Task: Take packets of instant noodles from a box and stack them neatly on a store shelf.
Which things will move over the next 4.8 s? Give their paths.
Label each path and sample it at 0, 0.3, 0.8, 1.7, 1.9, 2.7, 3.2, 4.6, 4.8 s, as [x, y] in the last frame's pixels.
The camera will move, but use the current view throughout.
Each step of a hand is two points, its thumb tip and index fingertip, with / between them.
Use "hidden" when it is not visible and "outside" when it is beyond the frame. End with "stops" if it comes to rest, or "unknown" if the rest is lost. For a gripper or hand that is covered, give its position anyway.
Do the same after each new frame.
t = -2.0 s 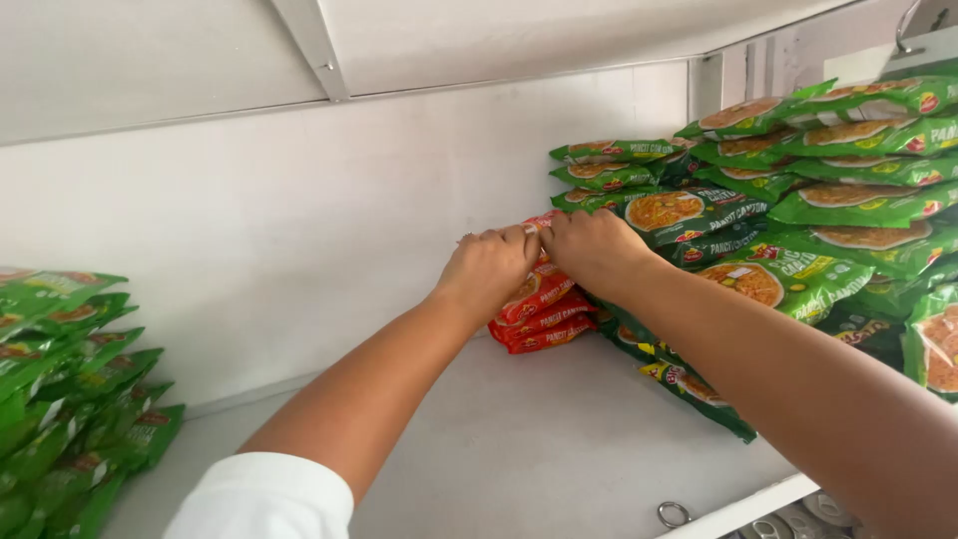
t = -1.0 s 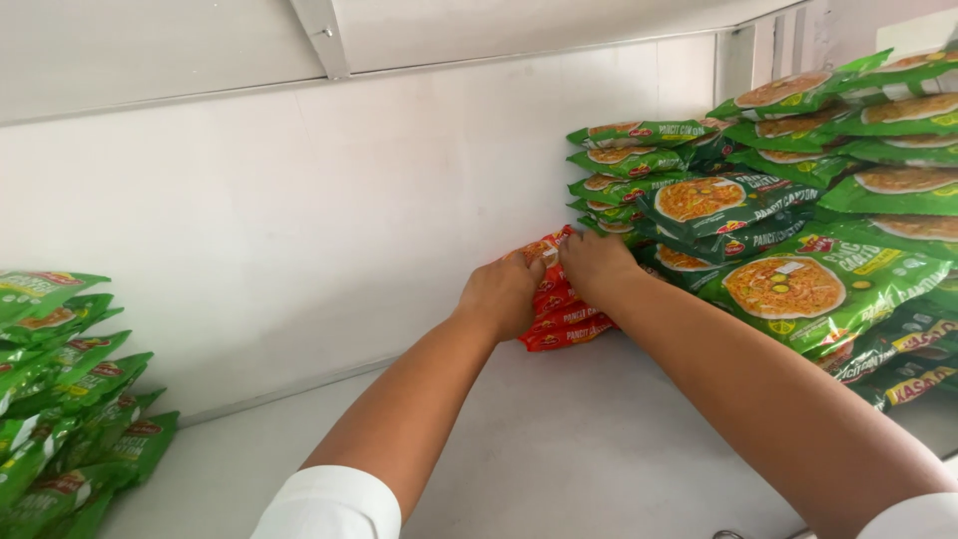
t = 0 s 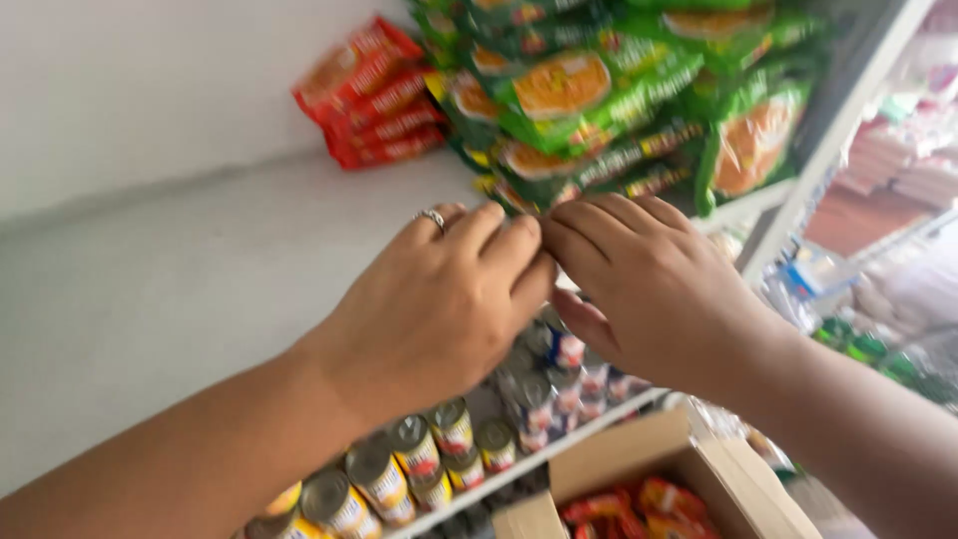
red instant noodle packet: hidden hidden outside outside outside [662, 538] [670, 536] [663, 518] [667, 512]
left hand: [509, 304]/[519, 267] [639, 492]/[655, 427] [640, 524]/[647, 516] outside outside/[617, 536] [613, 492]/[620, 504] [632, 482]/[626, 487] [638, 499]/[648, 504] [641, 493]/[652, 496]
right hand: [562, 301]/[548, 230] [673, 472]/[657, 406] outside/[685, 521] outside outside [713, 508]/[703, 519] [728, 519]/[711, 516] outside/[705, 516] outside/[688, 526]

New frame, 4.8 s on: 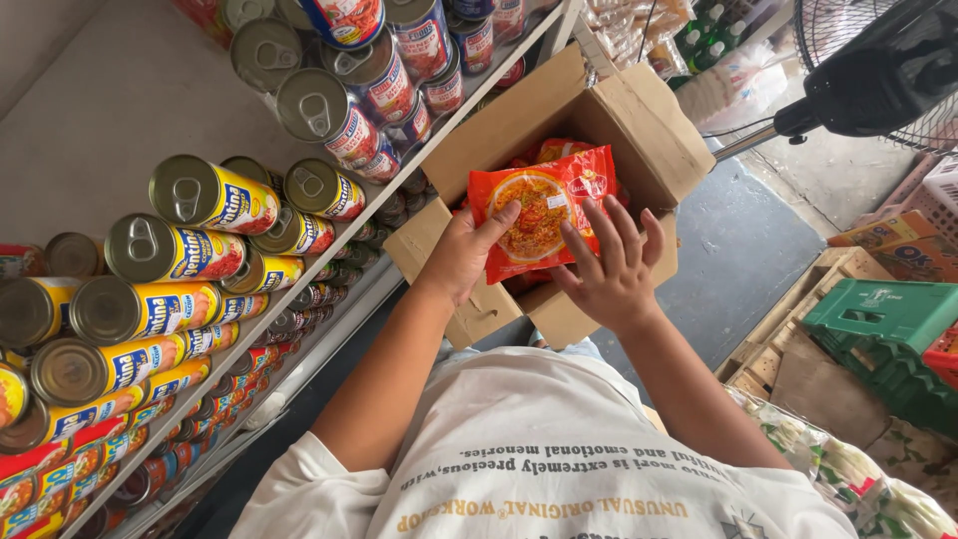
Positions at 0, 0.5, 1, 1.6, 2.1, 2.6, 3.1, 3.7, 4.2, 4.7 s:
red instant noodle packet: [543, 213] [565, 199] [603, 159] [641, 111] [619, 161] hidden hidden hidden hidden hidden
left hand: [510, 205]/[528, 197] [514, 183]/[529, 166] [557, 216]/[596, 172] [560, 201]/[611, 126] [501, 316]/[624, 239] unknown
right hand: [547, 259]/[567, 224] [608, 223]/[592, 180] [646, 190]/[638, 143] [644, 176]/[687, 86] [714, 134]/[716, 62] unknown

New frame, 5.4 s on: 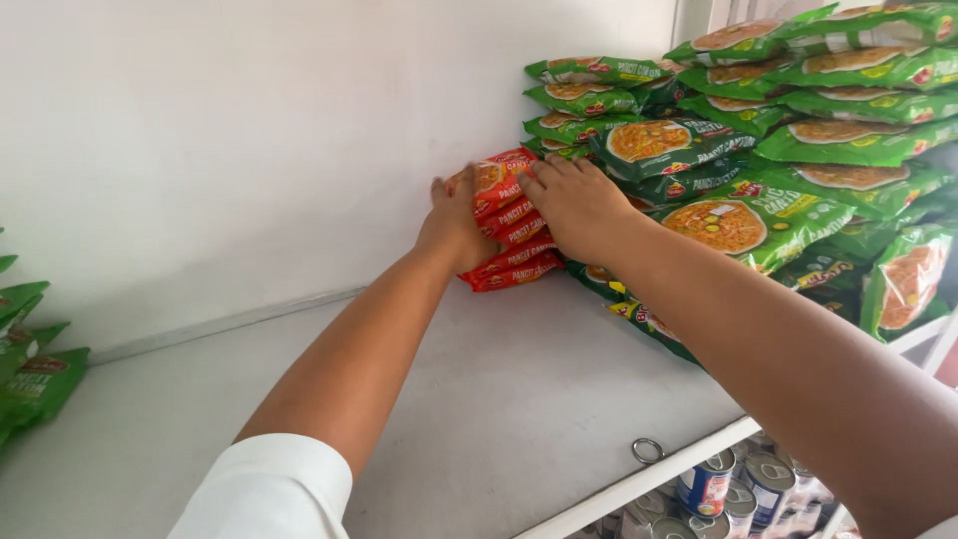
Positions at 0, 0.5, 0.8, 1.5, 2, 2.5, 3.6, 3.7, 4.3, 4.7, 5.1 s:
left hand: [504, 253]/[474, 160] [498, 263]/[482, 167] [468, 249]/[452, 165] [508, 245]/[486, 144] [675, 272]/[679, 165] [932, 535]/[932, 503] outside outside outside outside outside
right hand: [558, 219]/[523, 172] [544, 224]/[511, 173] [530, 202]/[513, 162] [535, 217]/[514, 153] [700, 265]/[690, 186] outside/[957, 513] outside outside outside outside outside

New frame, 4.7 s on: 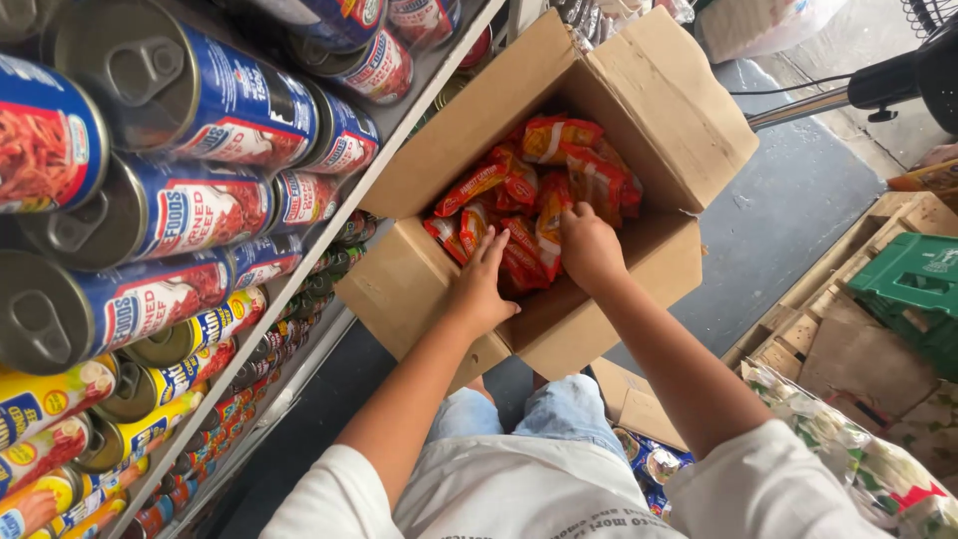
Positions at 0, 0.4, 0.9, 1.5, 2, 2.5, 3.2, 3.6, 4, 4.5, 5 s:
red instant noodle packet: [552, 225] [548, 258] [553, 271] [608, 295] [566, 303] [523, 364] [543, 394] [475, 425] outside hidden hidden
left hand: [521, 309]/[507, 229] [544, 276]/[526, 240] [528, 261]/[536, 253] [541, 316]/[549, 288] [540, 443]/[547, 346] [449, 391]/[476, 331] [472, 414]/[491, 353] [392, 415]/[432, 345] unknown
right hand: [564, 234]/[562, 225] [582, 229]/[580, 239] [603, 246]/[587, 238] [707, 262]/[677, 237] [679, 323]/[655, 274] [645, 345]/[626, 310] [695, 315]/[692, 301] [534, 537]/outside outside unknown

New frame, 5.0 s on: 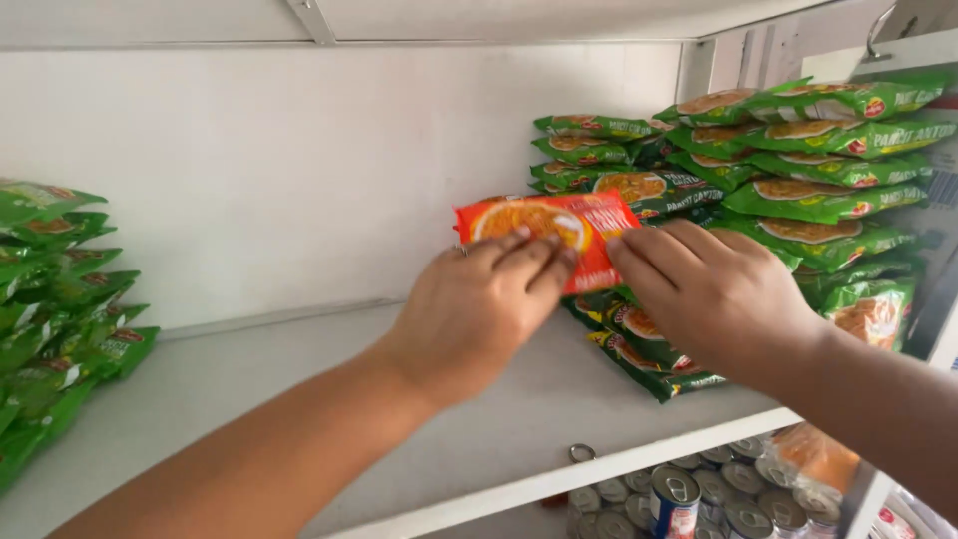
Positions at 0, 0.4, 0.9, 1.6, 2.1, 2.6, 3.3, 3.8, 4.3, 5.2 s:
red instant noodle packet: [546, 237] [490, 156] [511, 184] [521, 185] [513, 183] [503, 188] hidden hidden hidden hidden
left hand: [538, 292]/[564, 252] [479, 194]/[489, 186] [497, 187]/[498, 189] [506, 198]/[510, 194] [502, 214]/[511, 201] [553, 256]/[560, 222] outside outside outside outside
right hand: [649, 293]/[621, 251] [562, 196]/[552, 179] [540, 190]/[535, 176] [549, 205]/[549, 189] [555, 215]/[545, 178] [598, 252]/[577, 190] outside outside outside outside

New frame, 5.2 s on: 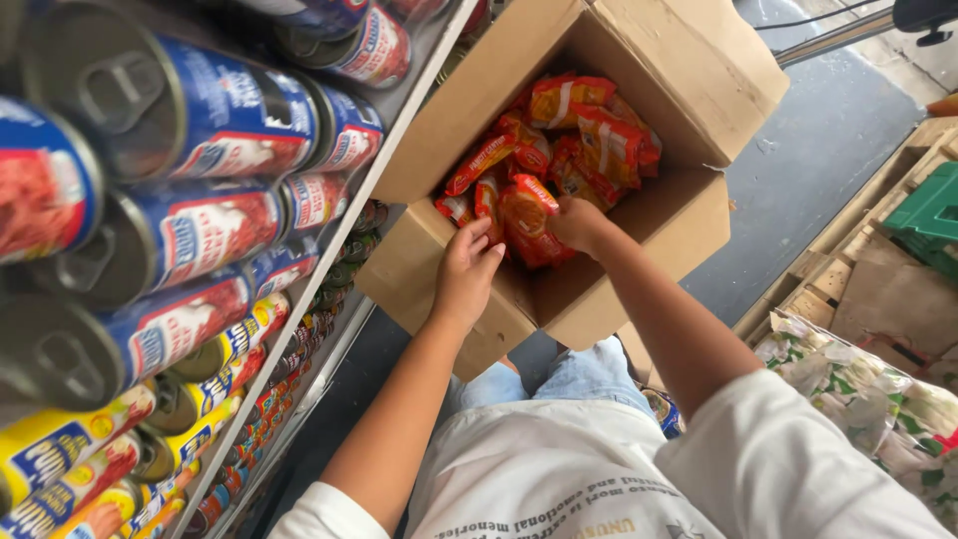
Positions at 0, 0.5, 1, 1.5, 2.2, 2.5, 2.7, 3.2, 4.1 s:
red instant noodle packet: [530, 214] [545, 343] [523, 392] [551, 366] [612, 361] [551, 473] [526, 416] [526, 392] outside
left hand: [500, 246]/[491, 221] [533, 265]/[527, 250] [509, 278]/[507, 252] [483, 307]/[486, 275] [502, 370]/[493, 317] [522, 339]/[529, 284] [484, 306]/[503, 299] [458, 293]/[482, 283] [425, 322]/[455, 295]
right hand: [546, 222]/[549, 216] [586, 255]/[569, 238] [643, 222]/[613, 206] [621, 302]/[618, 246] [712, 266]/[678, 229] [583, 314]/[566, 287] [606, 303]/[589, 286] [676, 256]/[675, 224] [589, 410]/[570, 405]

